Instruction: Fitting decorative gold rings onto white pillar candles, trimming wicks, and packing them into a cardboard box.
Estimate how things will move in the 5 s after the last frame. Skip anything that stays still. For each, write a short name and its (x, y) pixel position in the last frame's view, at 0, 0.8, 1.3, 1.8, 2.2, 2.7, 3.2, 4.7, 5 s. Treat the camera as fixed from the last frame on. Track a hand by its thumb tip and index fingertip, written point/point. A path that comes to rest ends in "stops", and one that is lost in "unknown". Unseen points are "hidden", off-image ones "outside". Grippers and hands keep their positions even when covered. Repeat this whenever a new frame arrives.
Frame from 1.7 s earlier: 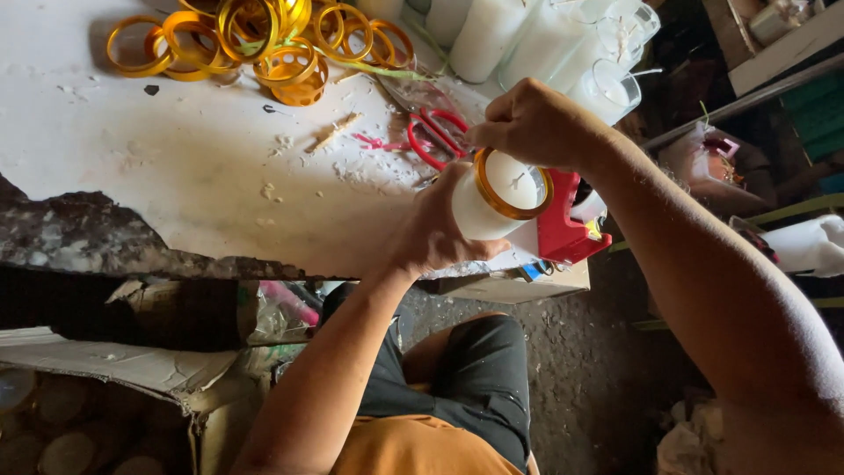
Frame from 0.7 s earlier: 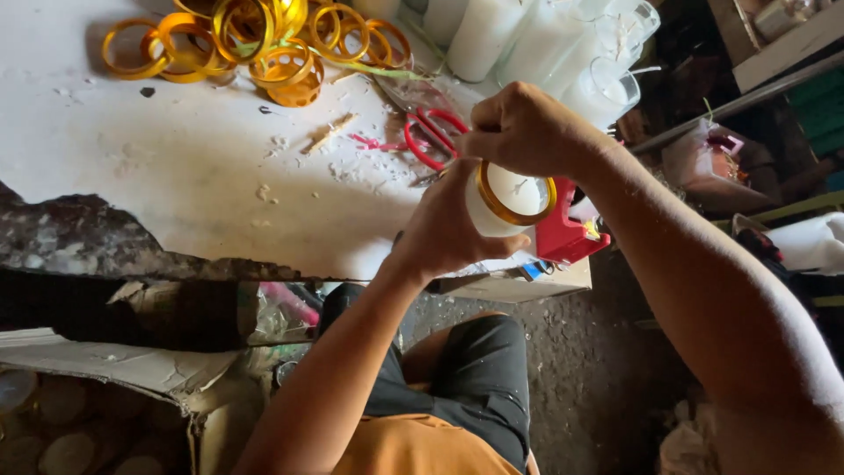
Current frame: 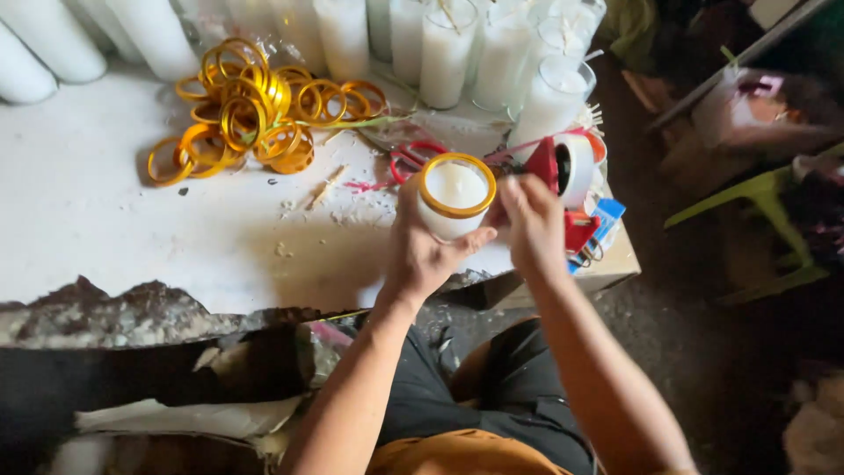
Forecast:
white candle in glass: (452, 205) (434, 203) (431, 204) (393, 228) (377, 226) (368, 201) (385, 197) (387, 211) (421, 213)
gold ring: (456, 185) (436, 172) (432, 176) (388, 206) (374, 206) (363, 176) (380, 172) (384, 193) (422, 189)
red-handled scissors: (411, 158) (411, 158) (411, 158) (411, 158) (405, 166) (464, 245) (468, 253) (477, 202) (468, 226)
left hand: (492, 234)/(430, 167) (442, 235)/(401, 151) (460, 228)/(387, 134) (416, 255)/(366, 166) (422, 251)/(343, 189) (409, 227)/(339, 170) (422, 220)/(347, 170) (428, 241)/(351, 196) (440, 251)/(370, 196)
right hand: (506, 182)/(493, 195) (465, 245)/(476, 198) (456, 253)/(459, 236) (480, 173)/(477, 165) (422, 171)/(416, 160) (443, 262)/(449, 210) (452, 271)/(469, 203) (475, 219)/(478, 179) (460, 211)/(472, 190)

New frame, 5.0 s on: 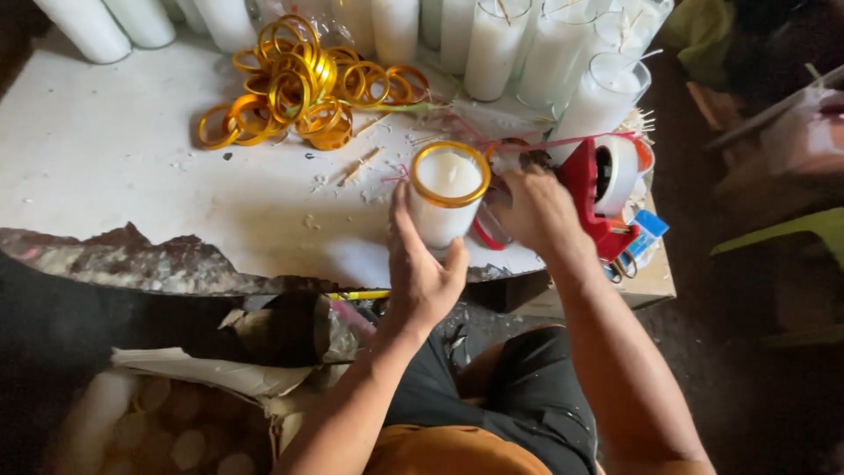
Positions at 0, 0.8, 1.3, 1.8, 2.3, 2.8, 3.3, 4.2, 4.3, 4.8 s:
white candle in glass: (446, 198) (468, 188) (470, 192) (466, 195) (469, 191) (456, 196) stops
gold ring: (450, 174) (469, 172) (470, 176) (472, 178) (483, 172) (460, 178) (457, 176) (468, 178) stops
left hand: (460, 238)/(397, 175) (489, 214)/(435, 166) (485, 219)/(440, 167) (485, 228)/(443, 167) (484, 229)/(444, 165) (484, 216)/(432, 144) (482, 221)/(429, 143) (489, 222)/(437, 144) (492, 225)/(439, 144) (480, 224)/(435, 138)
right hand: (487, 204)/(503, 185) (457, 171)/(480, 158) (460, 172)/(483, 158) (462, 179)/(475, 162) (473, 168)/(485, 136) (478, 149)/(476, 143) (512, 173)/(507, 147) (521, 166)/(510, 139) (533, 150)/(516, 133) (493, 198)/(508, 159)

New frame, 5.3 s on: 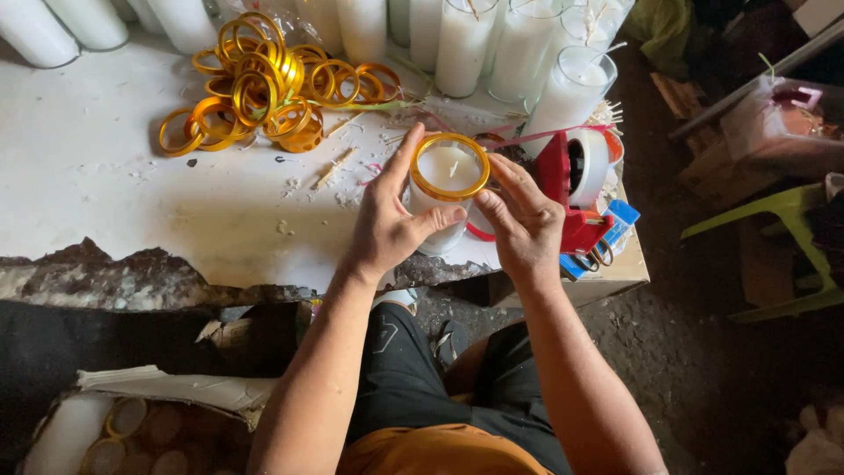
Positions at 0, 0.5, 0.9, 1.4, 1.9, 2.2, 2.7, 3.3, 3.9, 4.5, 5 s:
white candle in glass: (444, 190) (447, 195) (447, 195) (447, 195) (447, 195) (447, 195) (445, 194) (451, 194) (444, 209) (434, 197) (434, 200)
gold ring: (450, 165) (452, 171) (452, 171) (452, 171) (452, 171) (452, 171) (450, 168) (453, 171) (448, 188) (436, 179) (436, 182)
strip of clear tape: hidden hidden (617, 232) (615, 326) (611, 305) (503, 245) (499, 220) (515, 251) (494, 189) (472, 208) (475, 205)
left hand: (465, 216)/(419, 129) (474, 295)/(496, 280) (587, 238)/(608, 250) (598, 243)/(609, 253) (576, 255)/(589, 257) (426, 227)/(425, 224) (404, 181)/(405, 170) (469, 231)/(401, 159) (472, 255)/(455, 166) (473, 216)/(406, 155) (467, 237)/(425, 158)
right hand: (476, 191)/(489, 152) (632, 208)/(640, 194) (621, 227)/(660, 203) (622, 435)/(661, 416) (629, 359)/(646, 337) (591, 271)/(606, 272) (561, 245)/(572, 241) (546, 280)/(548, 272) (504, 177)/(507, 171) (471, 217)/(476, 202) (480, 203)/(510, 206)

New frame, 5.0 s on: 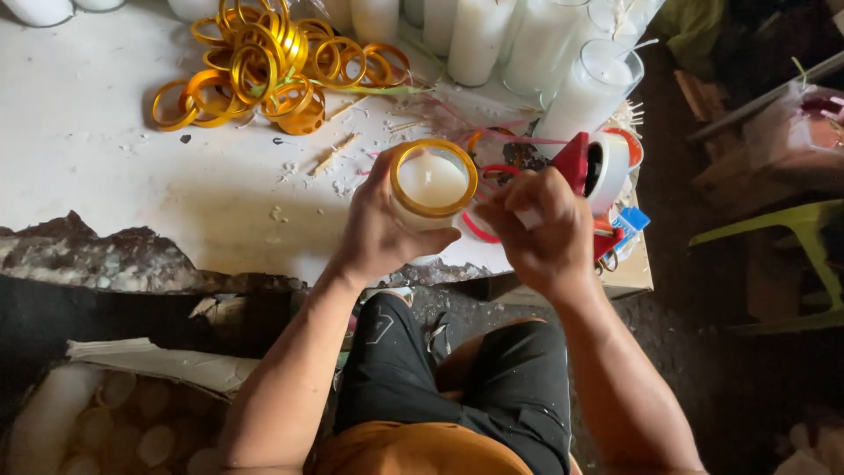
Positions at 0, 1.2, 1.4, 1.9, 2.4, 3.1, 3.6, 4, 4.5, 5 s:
strip of clear tape: hidden hidden hidden hidden hidden hidden hidden (623, 244) (573, 331) (574, 313)
left hand: (462, 238)/(423, 151) (463, 222)/(428, 141) (454, 233)/(420, 126) (447, 229)/(379, 132) (454, 224)/(396, 143) (448, 226)/(395, 143) (491, 287)/(428, 225) (603, 252)/(617, 257) (590, 248)/(607, 256) (548, 283)/(553, 279)
right hand: (478, 204)/(509, 210) (473, 166)/(469, 147) (483, 183)/(485, 155) (608, 246)/(639, 222) (452, 159)/(428, 154) (512, 29)/(507, 5) (667, 185)/(668, 172) (638, 244)/(681, 216) (576, 397)/(612, 387) (602, 337)/(621, 316)

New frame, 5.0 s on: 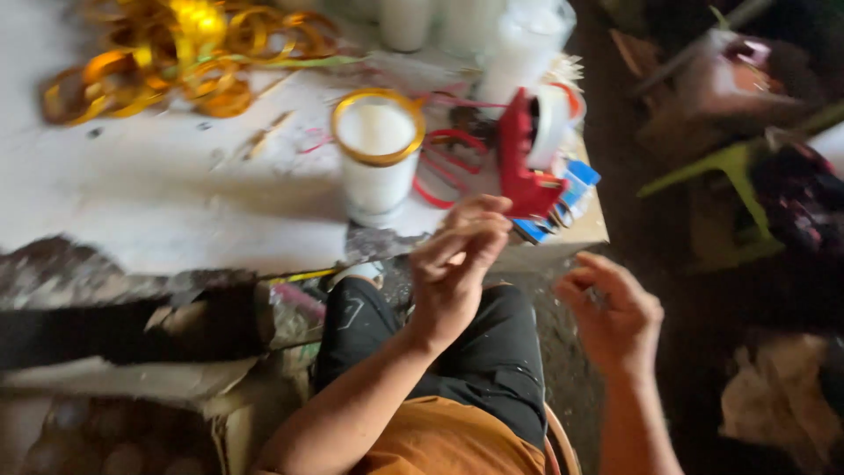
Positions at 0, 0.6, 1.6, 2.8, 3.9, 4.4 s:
white candle in glass: (377, 156) (369, 156) (388, 146) (371, 166) (367, 180) (371, 179)
gold ring: (377, 127) (370, 125) (387, 126) (370, 141) (369, 154) (374, 152)
strip of clear tape: (534, 261) (409, 187) (454, 186) (413, 162) hidden hidden
left hand: (505, 231)/(510, 228) (321, 153)/(324, 142) (427, 173)/(354, 97) (391, 210)/(361, 97) (384, 215)/(358, 104) (319, 133)/(337, 144)
right hand: (563, 283)/(579, 260) (480, 202)/(500, 209) (483, 194)/(490, 210) (404, 168)/(424, 129) (405, 120)/(388, 111) (412, 148)/(398, 143)

